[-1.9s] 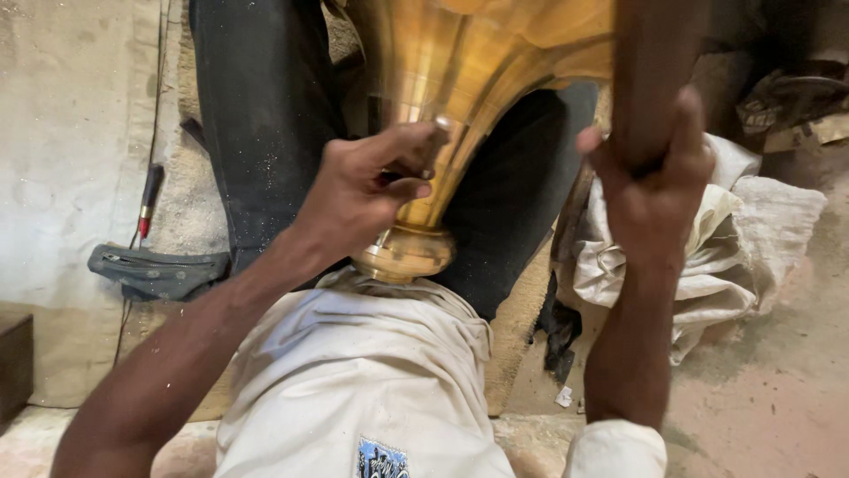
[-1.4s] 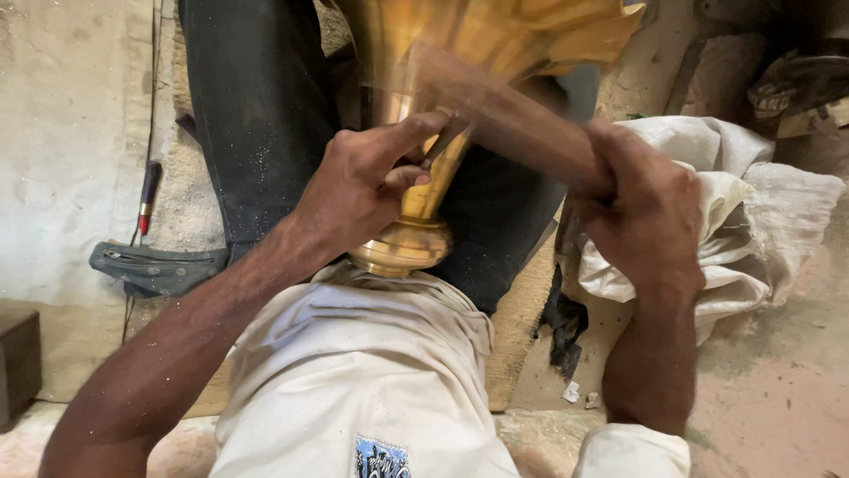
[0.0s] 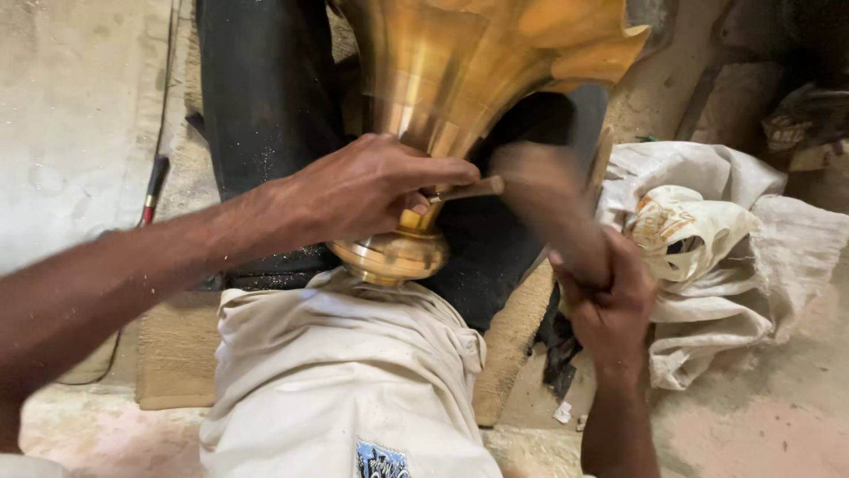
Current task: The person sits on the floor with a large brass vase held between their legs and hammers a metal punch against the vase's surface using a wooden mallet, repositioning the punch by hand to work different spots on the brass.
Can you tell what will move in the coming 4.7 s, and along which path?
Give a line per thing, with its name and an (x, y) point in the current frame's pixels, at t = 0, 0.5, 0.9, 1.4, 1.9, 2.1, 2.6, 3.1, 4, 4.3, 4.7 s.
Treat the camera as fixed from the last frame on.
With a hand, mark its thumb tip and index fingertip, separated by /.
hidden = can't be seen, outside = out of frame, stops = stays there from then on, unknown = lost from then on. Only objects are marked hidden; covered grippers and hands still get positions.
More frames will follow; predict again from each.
wooden mallet stick: (564, 219) (539, 279) (562, 281) (639, 309) (564, 159) (537, 144) (558, 125) (549, 145) (546, 122) (548, 127) (531, 141)
slim metal punch: (467, 190) (464, 241) (476, 229) (471, 227) (423, 155) (400, 160) (424, 166) (408, 175) (424, 140) (448, 147) (444, 157)
left hand: (424, 209)/(488, 176) (435, 224)/(482, 242) (450, 212)/(494, 232) (437, 215)/(488, 224) (414, 185)/(437, 137) (410, 179)/(407, 138) (423, 193)/(435, 141) (414, 192)/(403, 156) (428, 173)/(441, 125) (430, 181)/(464, 119) (429, 187)/(452, 138)
right hand: (553, 258)/(597, 229) (530, 291)/(558, 286) (531, 281)/(573, 279) (550, 276)/(572, 283) (624, 197)/(638, 150) (617, 177)/(621, 114) (626, 154)/(656, 117) (612, 164)/(607, 121) (580, 188)/(621, 147) (560, 191)/(603, 167) (585, 183)/(607, 145)

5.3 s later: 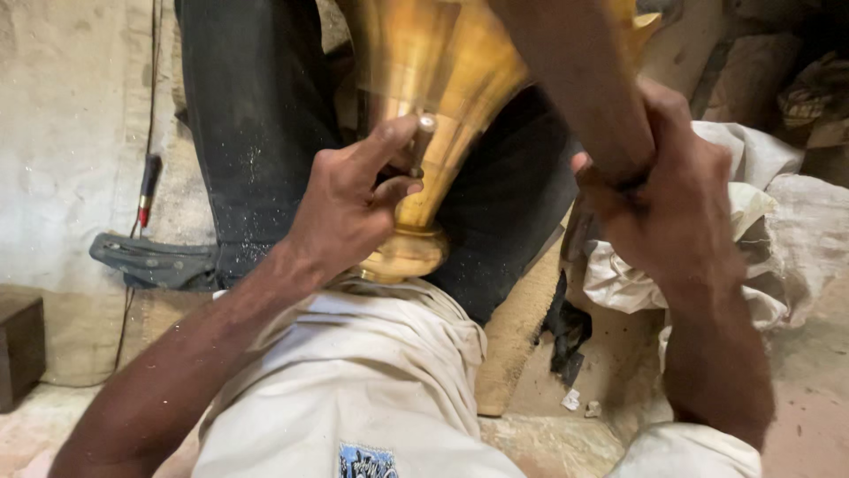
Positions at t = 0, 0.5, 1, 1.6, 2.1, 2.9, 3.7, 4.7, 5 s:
wooden mallet stick: (590, 80) (504, 158) (527, 150) (551, 147) (544, 259) (571, 151) (529, 126) (526, 212) (478, 234)
slim metal punch: (419, 147) hidden hidden (445, 161) (480, 220) (379, 174) (416, 174) hidden hidden
left hand: (419, 174)/(430, 120) (395, 197)/(375, 180) (396, 193)/(375, 176) (403, 186)/(447, 140) (435, 196)/(514, 219) (406, 189)/(376, 165) (415, 197)/(423, 160) (386, 218)/(390, 202) (373, 230)/(384, 212)
right hand: (595, 150)/(615, 89) (564, 160)/(564, 118) (579, 135)/(595, 118) (600, 217)/(609, 172) (534, 259)/(542, 262) (621, 166)/(633, 134) (581, 183)/(592, 159) (586, 201)/(596, 189) (566, 181)/(577, 160)

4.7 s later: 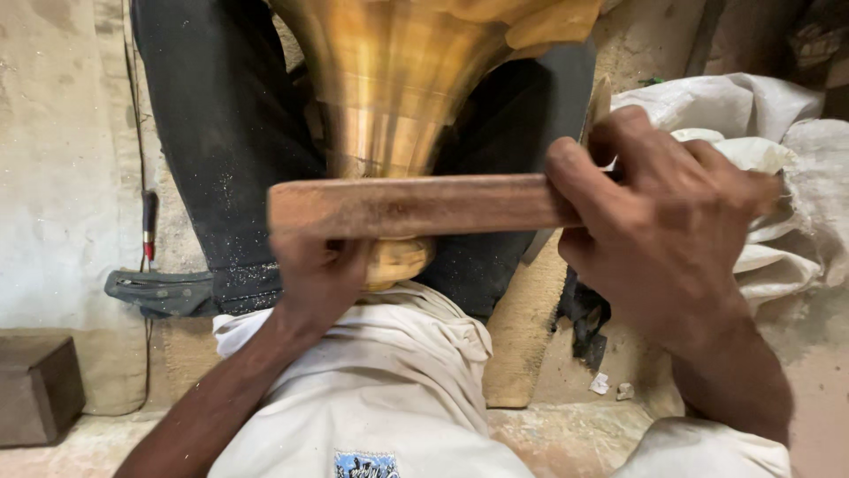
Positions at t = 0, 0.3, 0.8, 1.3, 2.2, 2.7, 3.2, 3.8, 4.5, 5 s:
wooden mallet stick: (504, 203) (450, 234) (549, 93) outside outside (519, 17) (509, 31) (504, 49) (432, 55) (475, 128)
slim metal punch: hidden hidden (268, 180) (284, 154) (418, 95) (378, 82) (369, 107) (367, 122) (352, 138) (359, 136)
large fluted brass vase: (391, 86) (391, 86) (391, 86) (401, 68) (396, 86) stops
left hand: (370, 225)/(370, 210) (362, 238)/(370, 219) (323, 189)/(280, 162) (329, 167)/(284, 119) (387, 127)/(428, 59) (395, 122)/(377, 49) (387, 132)/(360, 86) (387, 147)/(349, 89) (387, 163)/(345, 119) (388, 182)/(355, 165)
right hand: (565, 184)/(571, 171) (533, 168)/(539, 145) (595, 125)/(601, 58) (573, 45)/outside (566, 72)/outside (571, 43)/outside (580, 37)/outside (571, 58)/outside (525, 75)/(487, 0) (529, 116)/(473, 47)

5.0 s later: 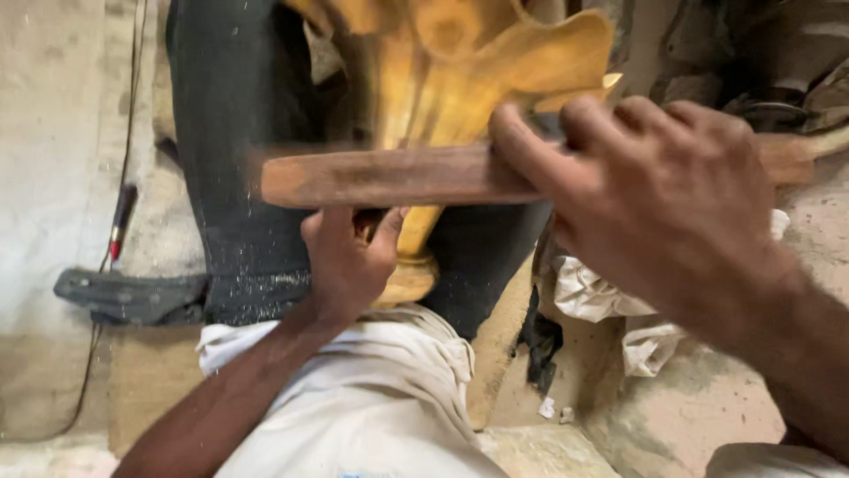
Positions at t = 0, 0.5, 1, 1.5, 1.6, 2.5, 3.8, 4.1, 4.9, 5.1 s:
wooden mallet stick: (511, 173) (530, 132) (502, 152) (496, 146) (488, 114) (488, 124) (541, 122) (656, 49) (528, 110) (538, 85)
slim metal punch: (389, 162) (398, 161) (419, 178) (408, 180) (403, 174) (402, 205) (448, 135) (456, 141) (428, 134) (419, 136)
left hand: (403, 206)/(376, 187) (406, 193)/(404, 148) (410, 201)/(425, 152) (408, 199)/(410, 154) (406, 202)/(410, 155) (406, 222)/(408, 191) (422, 164)/(461, 115) (411, 162)/(469, 112) (425, 163)/(431, 105) (422, 173)/(418, 113)
right hand: (557, 169)/(522, 108) (594, 170)/(638, 163) (566, 184)/(576, 148) (566, 171)/(567, 133) (558, 175)/(556, 134) (541, 199)/(539, 154) (578, 172)/(591, 138) (579, 156)/(604, 137) (609, 138)/(606, 86) (601, 127)/(614, 84)

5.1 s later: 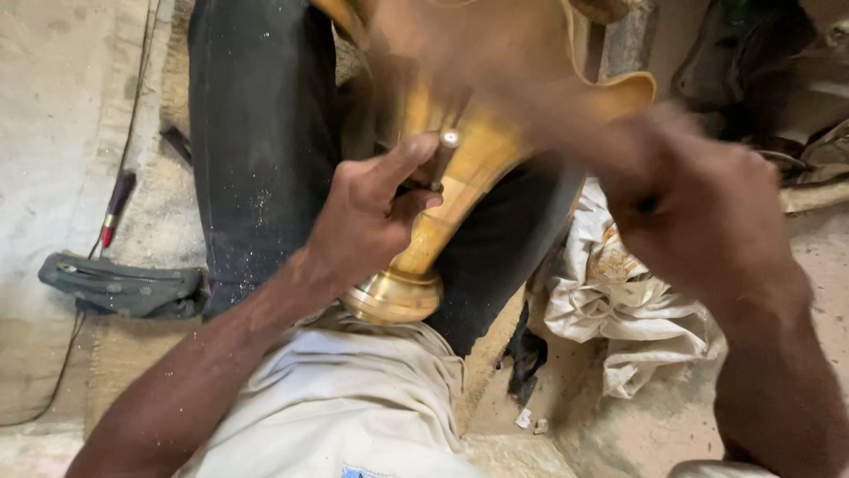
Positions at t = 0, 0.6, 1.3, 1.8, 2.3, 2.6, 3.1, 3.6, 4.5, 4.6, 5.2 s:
wooden mallet stick: (564, 122) (553, 139) (552, 174) (542, 213) (502, 217) (544, 184) (525, 170) (516, 191) (490, 200) (486, 213) (599, 166)
slim metal punch: (442, 161) (426, 174) (400, 202) (419, 200) (439, 198) (452, 197) (437, 188) (422, 201) (418, 217) (407, 212) (334, 177)
left hand: (439, 196)/(444, 139) (430, 203)/(422, 158) (418, 216)/(397, 192) (412, 229)/(399, 207) (414, 218)/(405, 193) (436, 225)/(464, 176) (426, 215)/(447, 174) (418, 220)/(430, 185) (414, 235)/(431, 210) (411, 237)/(428, 213) (369, 205)/(347, 157)
right hand: (622, 172)/(640, 133) (633, 176)/(628, 134) (617, 195)/(607, 161) (598, 230)/(605, 184) (587, 254)/(600, 202) (566, 247)/(608, 216) (573, 220)/(601, 177) (565, 224)/(577, 182) (551, 242)/(575, 199) (549, 244)/(563, 210) (565, 216)/(609, 195)

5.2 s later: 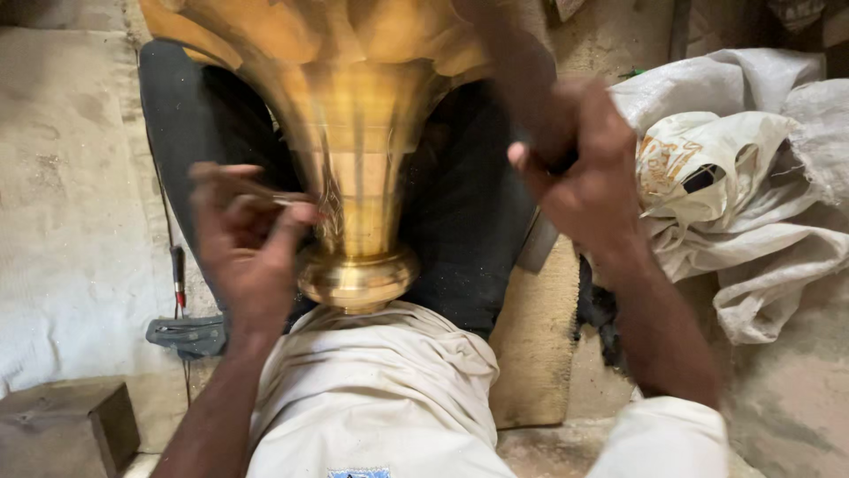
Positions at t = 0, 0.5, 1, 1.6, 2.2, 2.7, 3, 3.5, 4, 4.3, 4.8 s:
wooden mallet stick: (520, 73) (542, 13) (406, 40) (490, 112) (518, 133) (557, 125) (518, 158) (503, 172) (517, 180) (552, 192) (498, 223)
slim metal punch: (263, 193) (249, 199) (276, 141) (419, 133) (421, 125) (420, 125) (421, 129) (423, 147) (425, 158) (428, 166) (429, 178)
large fluted brass vase: (358, 119) (353, 122) (336, 113) (350, 102) stops
left hand: (311, 207)/(264, 172) (288, 202)/(235, 178) (327, 177)/(290, 122) (393, 168)/(424, 110) (389, 159)/(419, 107) (393, 164)/(419, 108) (392, 163)/(415, 112) (397, 175)/(428, 123) (397, 183)/(433, 138) (397, 187)/(435, 146) (401, 192)/(445, 159)
right hand: (516, 144)/(544, 99) (467, 99)/(523, 16) (426, 133)/(451, 57) (490, 191)/(529, 145) (532, 206)/(559, 162) (532, 218)/(555, 175) (530, 226)/(550, 187) (510, 247)/(533, 203) (495, 262)/(522, 224) (500, 271)/(524, 233) (488, 287)/(514, 254)

